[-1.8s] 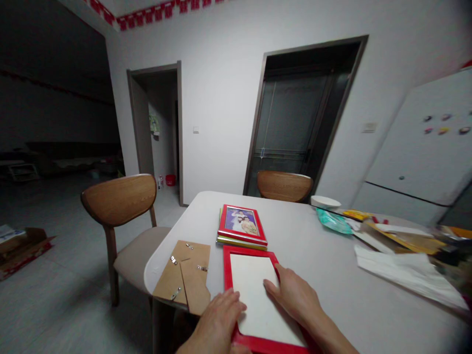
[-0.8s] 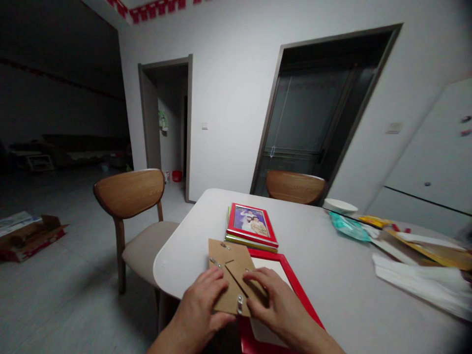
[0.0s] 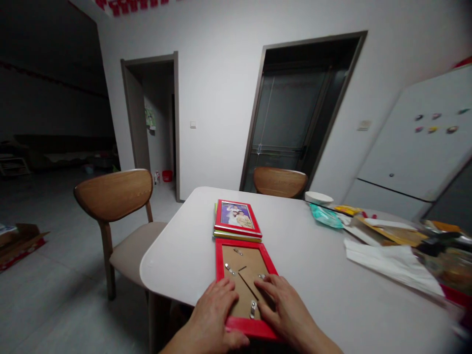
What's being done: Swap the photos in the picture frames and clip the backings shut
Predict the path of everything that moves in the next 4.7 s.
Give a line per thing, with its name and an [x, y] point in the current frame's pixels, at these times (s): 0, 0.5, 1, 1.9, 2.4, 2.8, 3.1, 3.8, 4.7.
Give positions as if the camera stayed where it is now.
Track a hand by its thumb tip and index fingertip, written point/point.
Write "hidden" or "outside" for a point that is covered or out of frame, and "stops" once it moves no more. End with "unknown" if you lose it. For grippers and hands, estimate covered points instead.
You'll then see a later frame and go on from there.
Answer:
red picture frame: [249, 282] [249, 284] [248, 284] [248, 282] [249, 282] [251, 283] [251, 283] [250, 282] [279, 257]
left hand: [248, 353]/[239, 297] [238, 344]/[233, 302] [239, 342]/[233, 297] [237, 341]/[233, 311] [236, 339]/[233, 310] [236, 341]/[233, 310] [237, 341]/[233, 314] [239, 337]/[234, 314] [283, 289]/[273, 270]
right hand: [261, 301]/[253, 283] [241, 253]/[238, 255] [238, 246]/[241, 248] [227, 267]/[226, 277] [269, 275]/[264, 279] [267, 272]/[263, 278] [268, 276]/[264, 280] [254, 322]/[247, 326] [276, 272]/[266, 262]

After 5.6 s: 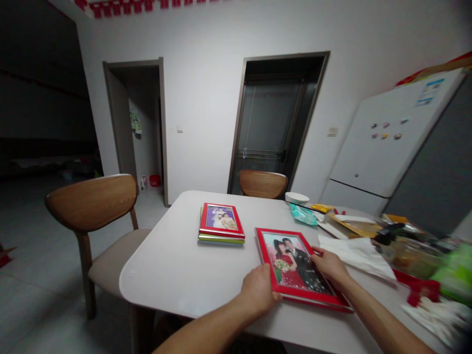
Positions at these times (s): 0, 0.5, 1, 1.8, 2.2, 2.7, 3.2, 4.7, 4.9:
red picture frame: [221, 219] [221, 219] [230, 221] [231, 286] [223, 281] [226, 283] stops
left hand: [282, 298]/[277, 273] [218, 244]/[214, 225] [221, 250]/[219, 236] [208, 276]/[206, 252] [199, 290]/[197, 262] [202, 294]/[199, 263] stops
right hand: [310, 255]/[308, 248] [252, 237]/[251, 232] [241, 224]/[240, 227] [227, 334]/[208, 290] [217, 308]/[212, 284] [244, 273]/[240, 272] [223, 270]/[219, 265] [222, 260]/[217, 253] [230, 298]/[217, 285]

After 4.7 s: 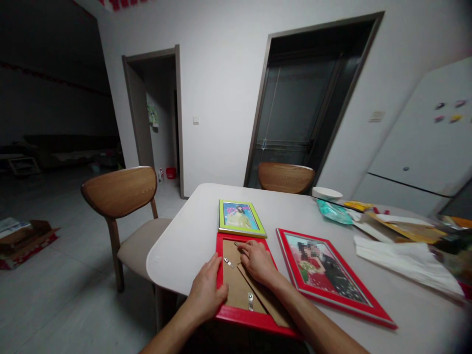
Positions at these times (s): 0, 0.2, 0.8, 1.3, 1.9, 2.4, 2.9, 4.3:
red picture frame: [251, 277] [251, 279] [250, 277] [255, 286] [253, 281] [259, 268] [257, 265] [254, 280]
brown frame backing board: [249, 275] [248, 276] [248, 275] [231, 259] [197, 268] [186, 262] stops
wedding photo with cream back: hidden hidden hidden hidden [250, 277] [253, 260] [252, 259] [217, 268]
left hand: [223, 284]/[222, 257] [224, 283]/[222, 257] [224, 283]/[222, 257] [209, 250]/[211, 256] [182, 265]/[181, 248] [275, 311]/[262, 260] [270, 300]/[268, 263] [203, 297]/[207, 270]
right hand: [244, 253]/[239, 246] [255, 292]/[241, 278] [254, 286]/[245, 268] [243, 262]/[239, 249] [275, 270]/[270, 251] [277, 248]/[282, 234] [273, 245]/[275, 228] [258, 272]/[253, 261]

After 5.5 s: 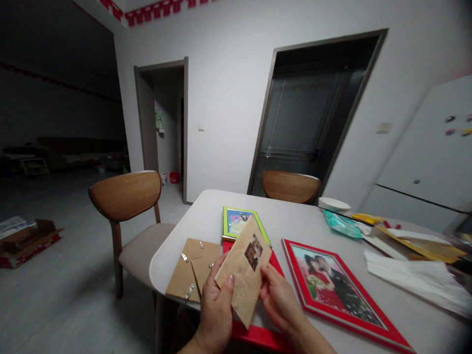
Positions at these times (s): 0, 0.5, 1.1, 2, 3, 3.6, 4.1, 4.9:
red picture frame: [263, 295] [263, 295] [263, 295] [263, 295] [263, 295] [258, 286] [256, 285] [251, 284]
brown frame backing board: [194, 270] [194, 270] [194, 270] [214, 266] [262, 290] [256, 285] [254, 283] [249, 278]
wedding photo with cream back: [245, 268] [262, 286] [257, 289] [261, 272] hidden hidden hidden hidden
left hand: [231, 272]/[229, 254] [249, 340]/[250, 304] [238, 335]/[243, 297] [211, 303]/[209, 277] [255, 325]/[255, 308] outside/[248, 307] [254, 353]/[247, 305] [253, 346]/[245, 309]
right hand: [260, 262]/[252, 255] [274, 269]/[263, 257] [268, 272]/[268, 269] [234, 298]/[224, 275] [288, 323]/[276, 300] [277, 314]/[266, 296] [270, 278]/[267, 284] [257, 317]/[246, 318]

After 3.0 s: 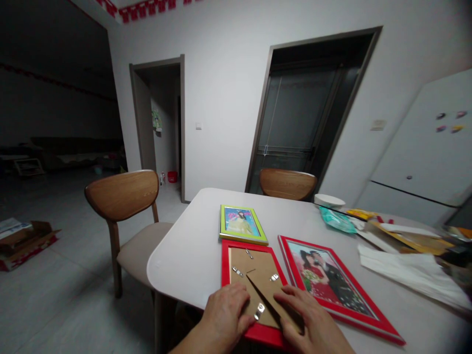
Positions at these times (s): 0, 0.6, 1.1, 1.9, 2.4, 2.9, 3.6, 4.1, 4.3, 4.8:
red picture frame: [257, 288] [252, 282] [251, 281] [246, 280] [246, 281] [246, 282] [247, 281] [247, 282] [246, 280] [253, 268]
brown frame backing board: [257, 285] [249, 280] [248, 279] [245, 275] [244, 273] [244, 277] [245, 276] [245, 281] [244, 279] [253, 267]
left hand: [251, 320]/[251, 304] [249, 351]/[245, 303] [250, 347]/[243, 301] [248, 341]/[241, 305] [240, 334]/[237, 306] [239, 329]/[233, 312] [238, 331]/[232, 313] [237, 330]/[233, 309] [237, 331]/[238, 300] [257, 319]/[264, 303]
right hand: [283, 317]/[271, 295] [272, 309]/[261, 291] [266, 274]/[263, 279] [252, 312]/[242, 313] [244, 286]/[234, 284] [233, 273]/[222, 268] [226, 271]/[224, 278] [238, 246]/[239, 249] [239, 243]/[240, 248] unknown

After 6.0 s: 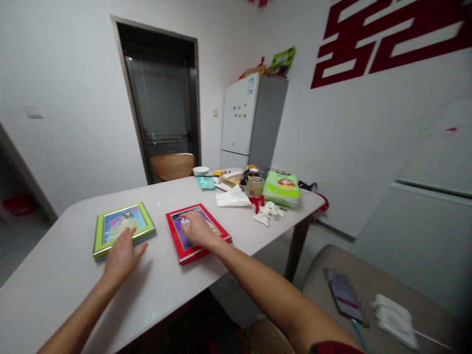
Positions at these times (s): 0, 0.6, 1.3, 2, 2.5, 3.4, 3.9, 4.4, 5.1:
green picture frame: [123, 227] [125, 230] [125, 301] [137, 295] [142, 292] [140, 292] [141, 292] [142, 292] [145, 292]
brown frame backing board: hidden hidden [118, 298] [129, 296] [137, 291] [129, 294] [133, 292] stops
left hand: [145, 244]/[137, 231] [127, 251]/[127, 244] [67, 325]/[66, 297] [97, 337]/[89, 304] [97, 337]/[93, 301] stops
right hand: [184, 226]/[180, 217] [140, 224]/[152, 212] outside [130, 317]/[117, 316] [156, 265]/[155, 273] [129, 313]/[123, 320] [104, 305]/[107, 307] [119, 266]/[122, 269] [127, 280]/[132, 268]

